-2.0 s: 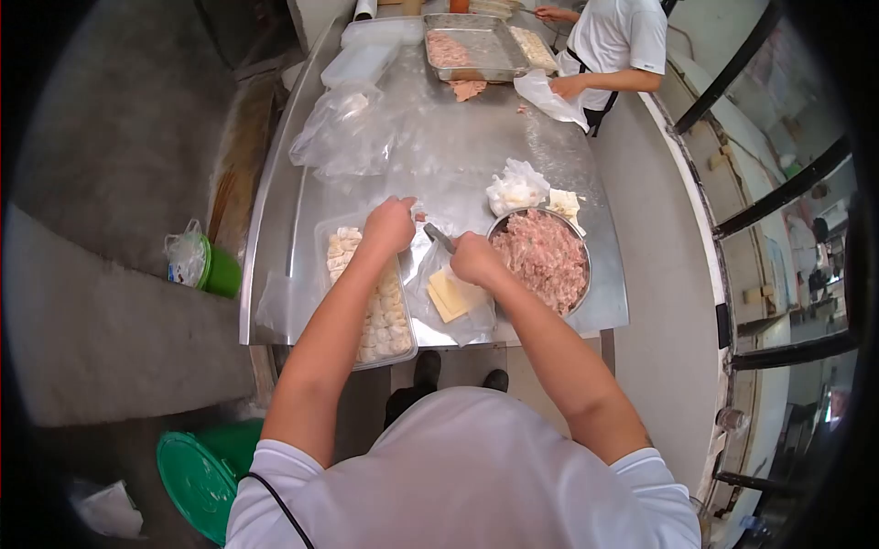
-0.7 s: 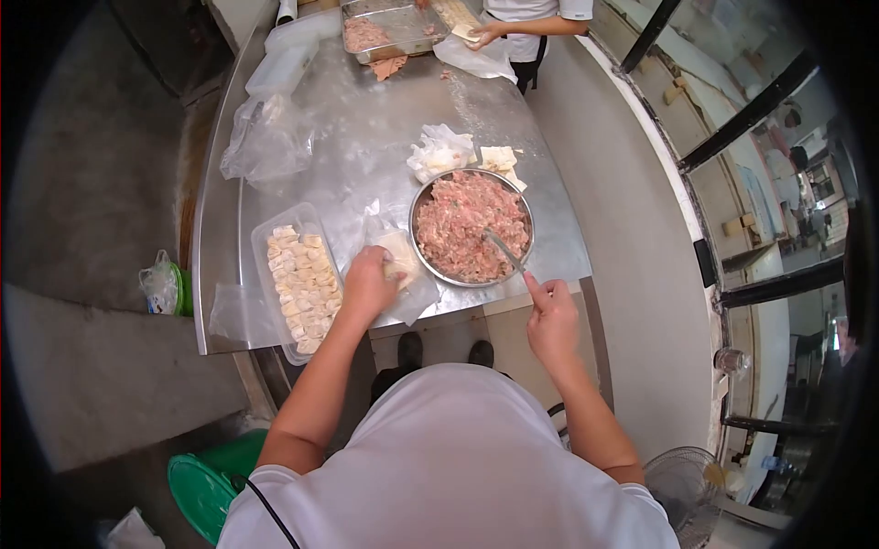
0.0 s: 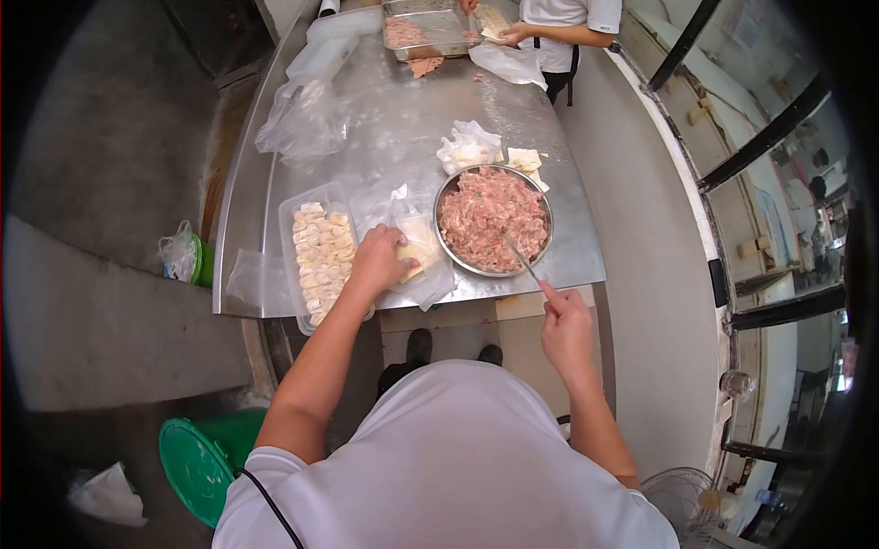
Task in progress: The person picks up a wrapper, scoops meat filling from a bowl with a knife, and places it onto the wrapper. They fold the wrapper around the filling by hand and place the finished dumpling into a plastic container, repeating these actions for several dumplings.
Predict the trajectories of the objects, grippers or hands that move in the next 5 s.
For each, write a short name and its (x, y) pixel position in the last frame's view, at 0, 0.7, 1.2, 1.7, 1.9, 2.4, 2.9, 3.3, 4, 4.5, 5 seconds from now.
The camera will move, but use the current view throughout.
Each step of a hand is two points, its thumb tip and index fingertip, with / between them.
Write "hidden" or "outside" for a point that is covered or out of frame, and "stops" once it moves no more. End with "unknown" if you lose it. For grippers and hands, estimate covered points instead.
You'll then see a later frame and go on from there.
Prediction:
metal table knife: (527, 265) (515, 278) (525, 282) (510, 268) (510, 266) (496, 254) (515, 229) (480, 226) (407, 216) (530, 263) (517, 257)
stack of yellow dumpling wrappers: (418, 250) (423, 246) (409, 251) (408, 254) (408, 254) (408, 254) (408, 254) (408, 254) (389, 257) stops
dumpling wrapper / dumpling: hidden hidden hidden hidden hidden (406, 252) (382, 244) (398, 234) (310, 244) (384, 242) (397, 257)
left hand: (412, 262)/(402, 244) (425, 255)/(423, 233) (413, 264)/(403, 263) (406, 255)/(402, 254) (406, 251)/(404, 253) (404, 251)/(405, 242) (369, 231)/(376, 230) (384, 227)/(394, 222) (283, 242)/(297, 229) (352, 228)/(375, 217) (369, 243)/(393, 237)
right hand: (553, 309)/(543, 286) (541, 315)/(532, 294) (545, 315)/(536, 295) (532, 299)/(524, 282) (531, 297)/(524, 280) (515, 286)/(512, 272) (530, 265)/(529, 255) (477, 261)/(478, 262) (406, 246)/(412, 243) (558, 277)/(557, 278) (537, 276)/(536, 272)

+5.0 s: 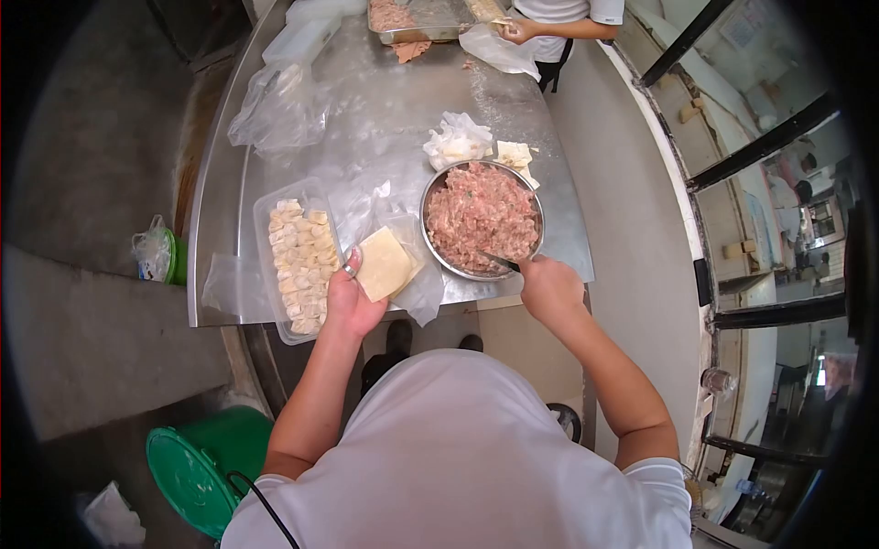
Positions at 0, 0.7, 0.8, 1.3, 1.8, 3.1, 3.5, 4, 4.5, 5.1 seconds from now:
metal table knife: (510, 264) (457, 266) (462, 270) (454, 273) (431, 284) (422, 269) (438, 273) (449, 269) (462, 271) (459, 274)
dumpling wrapper / dumpling: (383, 264) (445, 253) (438, 250) (427, 246) (399, 260) (292, 194) (309, 207) (299, 207) (289, 207) (287, 206)
left hand: (353, 250)/(378, 241) (412, 239)/(439, 230) (407, 235)/(435, 225) (392, 227)/(420, 223) (415, 283)/(407, 262) (297, 196)/(293, 205) (294, 215)/(295, 210) (297, 211)/(299, 209) (285, 194)/(286, 186) (297, 250)/(294, 238)
right hand: (531, 284)/(530, 280) (487, 306)/(476, 282) (494, 311)/(482, 285) (492, 305)/(473, 279) (468, 312)/(452, 294) (423, 299)/(422, 303) (438, 305)/(436, 310) (452, 304)/(450, 309) (465, 306)/(462, 310) (463, 309)/(461, 311)

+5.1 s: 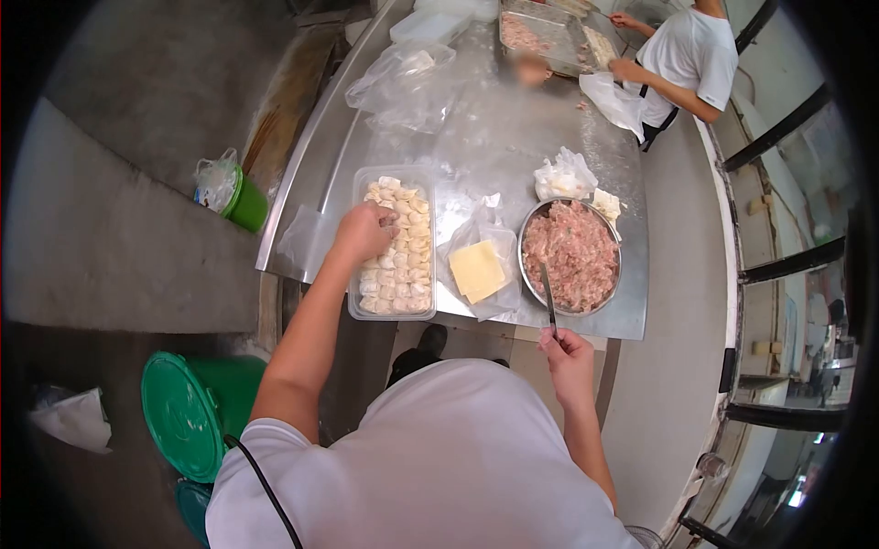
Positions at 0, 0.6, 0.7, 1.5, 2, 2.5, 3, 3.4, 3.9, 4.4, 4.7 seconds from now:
metal table knife: (549, 301) (552, 304) (556, 307) (556, 316) (529, 304) (517, 305) (520, 302) (536, 306) (597, 312) (577, 301) (561, 301)
dumpling wrapper / dumpling: hidden hidden hidden hidden hidden hidden hidden (488, 260) (482, 257) (481, 278) (474, 279)
left hand: (394, 230)/(394, 217) (398, 258)/(395, 246) (413, 265)/(409, 253) (399, 302)/(395, 288) (396, 266)/(393, 253) (395, 217)/(393, 205) (400, 218)/(399, 206) (491, 286)/(491, 275) (479, 251)/(479, 252) (466, 257)/(480, 255) (459, 258)/(476, 257)
right hand: (544, 333)/(540, 335) (549, 336)/(545, 337) (553, 339)/(549, 339) (553, 345)/(549, 347) (527, 334)/(524, 338) (512, 337)/(509, 336) (513, 331)/(510, 332) (532, 334)/(529, 334) (599, 342)/(593, 340) (587, 325)/(585, 323) (573, 317)/(566, 311)

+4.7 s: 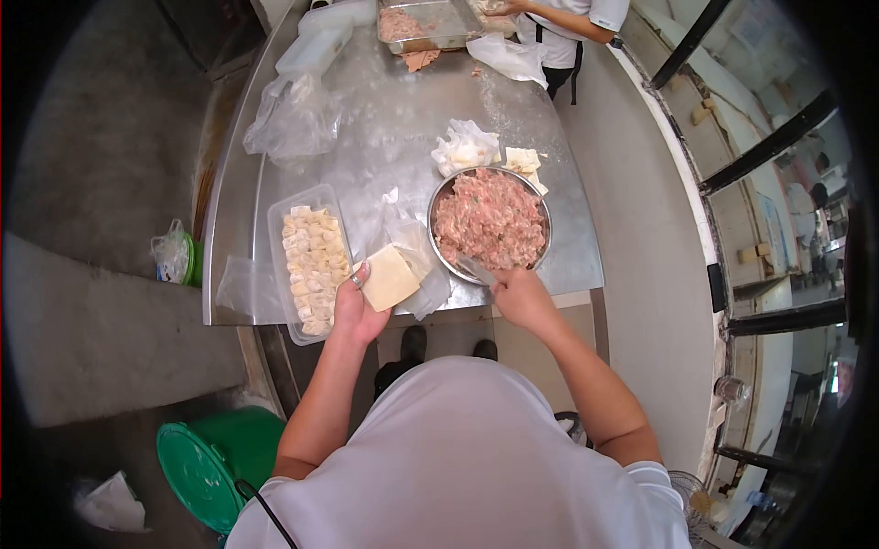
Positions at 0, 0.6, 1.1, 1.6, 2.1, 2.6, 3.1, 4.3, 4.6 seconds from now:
metal table knife: (482, 273) (471, 277) (442, 263) (435, 267) (473, 285) (386, 249) (444, 259) (475, 273) (476, 274)
dumpling wrapper / dumpling: (387, 277) (414, 270) (421, 260) (410, 248) (379, 278) (374, 293) (312, 195) (324, 210) hidden
left hand: (364, 263)/(384, 256) (392, 252)/(416, 249) (393, 239)/(419, 234) (403, 264)/(414, 258) (408, 290)/(397, 285) (396, 299)/(389, 299) (320, 198)/(311, 198) (329, 213)/(325, 215) (320, 205)/(321, 208)
right hand: (499, 286)/(493, 282) (494, 305)/(483, 285) (489, 303)/(465, 276) (464, 304)/(450, 280) (479, 306)/(477, 287) (398, 288)/(397, 290) (435, 299)/(434, 301) (466, 310)/(464, 309) (468, 311)/(466, 310)

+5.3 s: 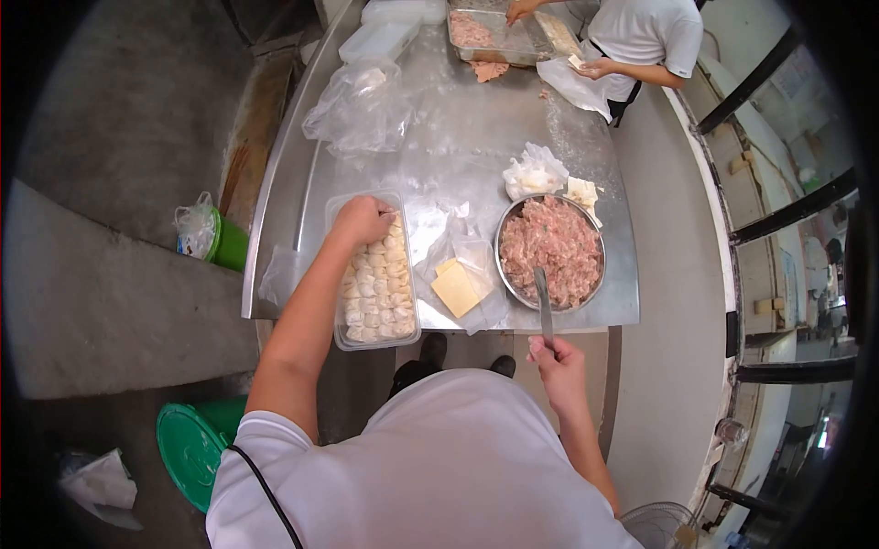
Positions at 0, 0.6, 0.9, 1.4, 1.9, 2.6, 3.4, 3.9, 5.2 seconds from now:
metal table knife: (545, 306) (544, 302) (545, 305) (542, 307) (544, 306) (537, 303) (599, 307) (582, 307) (560, 309)
dumpling wrapper / dumpling: hidden hidden hidden (452, 277) (458, 277) (482, 301) (510, 329) (496, 333) (510, 279)
left hand: (390, 216)/(388, 211) (443, 271)/(441, 261) (457, 304)/(457, 295) (476, 305)/(471, 290) (472, 293)/(468, 294) (466, 289)/(472, 280) (509, 319)/(516, 313) (487, 315)/(500, 313) (493, 263)/(513, 259)
right hand: (534, 344)/(529, 342) (535, 338)/(532, 336) (537, 340)/(533, 338) (541, 343)/(537, 340) (545, 340)/(540, 339) (538, 339)/(533, 339) (630, 331)/(623, 316) (608, 326)/(605, 322) (587, 352)/(581, 324)

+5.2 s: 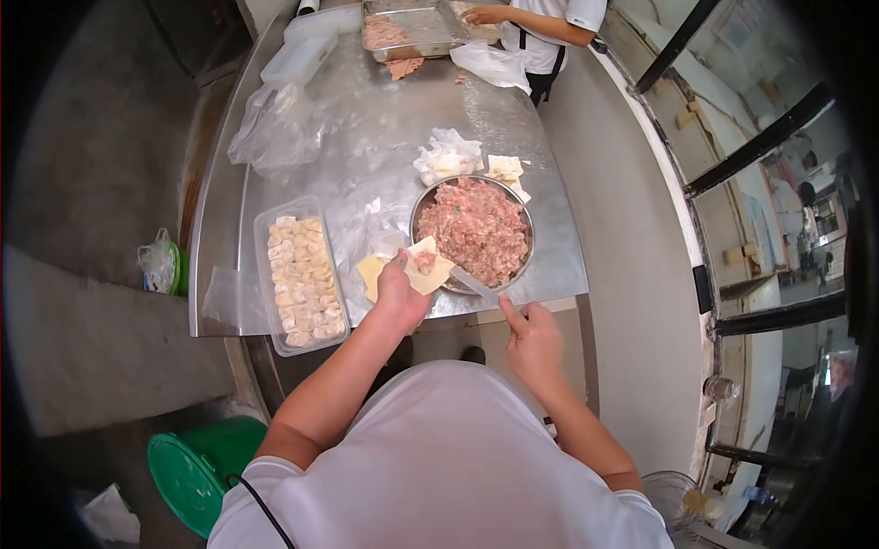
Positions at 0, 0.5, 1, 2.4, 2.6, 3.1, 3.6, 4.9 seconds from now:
metal table knife: (478, 287) (452, 283) (421, 282) (414, 267) (418, 269) (421, 277) (436, 279) (492, 285)
dumpling wrapper / dumpling: (426, 265) (426, 264) (394, 267) (273, 217) (289, 213) (296, 214) hidden hidden
left hand: (404, 251)/(427, 245) (398, 246)/(424, 242) (400, 289)/(398, 278) (286, 216)/(280, 223) (293, 220)/(287, 211) (295, 216)/(293, 212) (292, 217)/(295, 216) (381, 267)/(375, 261)
right hand: (517, 327)/(503, 299) (496, 320)/(476, 290) (456, 315)/(442, 294) (410, 304)/(410, 306) (413, 305)/(412, 308) (415, 311)/(414, 313) (430, 315)/(428, 317) (488, 319)/(484, 319)

